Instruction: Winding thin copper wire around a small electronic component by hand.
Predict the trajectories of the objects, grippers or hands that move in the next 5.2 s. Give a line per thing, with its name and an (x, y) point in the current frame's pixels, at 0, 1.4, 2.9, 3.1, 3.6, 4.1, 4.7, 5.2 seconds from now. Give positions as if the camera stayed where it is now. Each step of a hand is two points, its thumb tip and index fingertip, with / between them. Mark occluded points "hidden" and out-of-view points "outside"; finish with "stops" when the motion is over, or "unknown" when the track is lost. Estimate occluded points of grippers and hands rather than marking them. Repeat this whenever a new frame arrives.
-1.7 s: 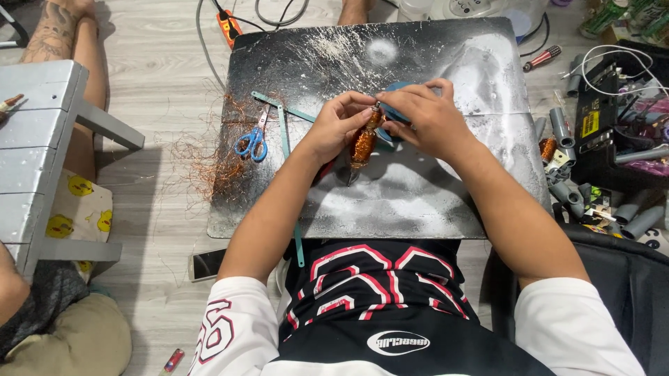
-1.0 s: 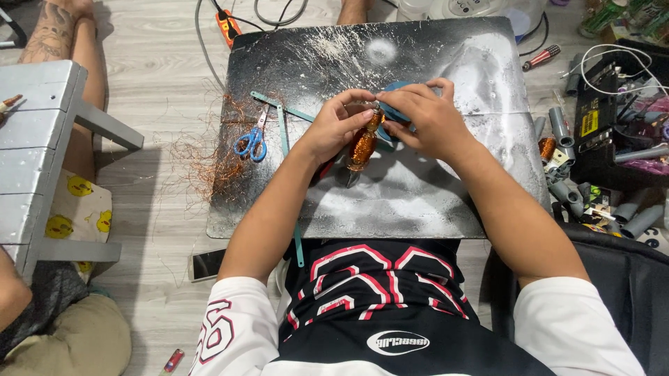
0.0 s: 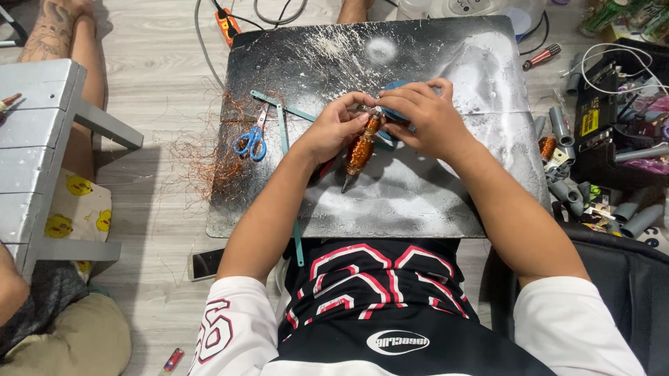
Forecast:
left hand: (372, 121)/(375, 105) (373, 119)/(374, 104) (372, 125)/(379, 110) (377, 124)/(378, 107) (375, 118)/(373, 100) (371, 112)/(366, 96) stops
right hand: (382, 124)/(378, 102) (379, 133)/(379, 100) (377, 131)/(377, 98) (377, 132)/(379, 97) (380, 125)/(393, 116) (386, 121)/(378, 122) stops

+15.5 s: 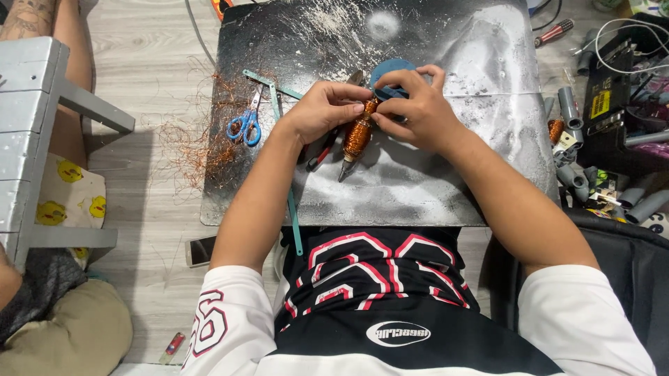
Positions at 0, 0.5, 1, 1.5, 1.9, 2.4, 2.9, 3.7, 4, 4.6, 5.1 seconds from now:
blue plastic wire spool: (392, 86) (392, 87) (391, 87) (391, 86) (391, 87) (404, 84) (414, 90) (421, 80) stops
left hand: (361, 111)/(370, 96) (361, 112)/(369, 95) (366, 112)/(369, 100) (367, 114)/(372, 104) (370, 116)/(373, 106) (365, 109)/(369, 97) (360, 105)/(361, 93) (361, 106)/(365, 92) (365, 105)/(365, 95) (366, 98)/(369, 86) (365, 97)/(373, 92)
right hand: (376, 116)/(380, 117) (375, 115)/(379, 115) (378, 114)/(380, 113) (379, 116)/(383, 115) (380, 120)/(385, 117) (398, 92)/(398, 90) (390, 86)/(400, 85) (383, 98)/(387, 104) (382, 98)/(383, 104) stops

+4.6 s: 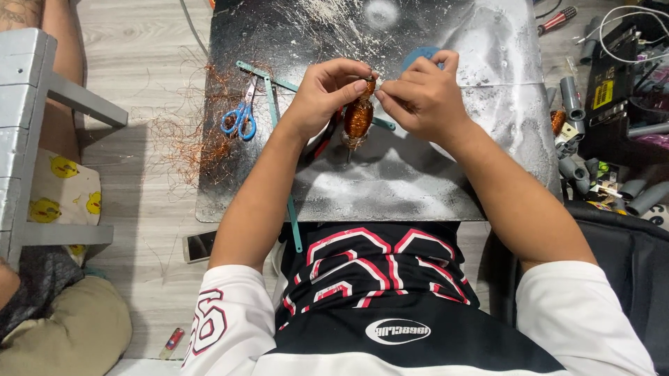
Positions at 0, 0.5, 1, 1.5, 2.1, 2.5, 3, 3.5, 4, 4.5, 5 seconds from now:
left hand: (365, 89)/(367, 76) (363, 88)/(372, 82) (365, 90)/(368, 80) (371, 96)/(373, 80) (367, 93)/(367, 81) (368, 94)/(367, 79) (367, 94)/(366, 81) (365, 92)/(363, 80) (368, 102)/(366, 80) stops

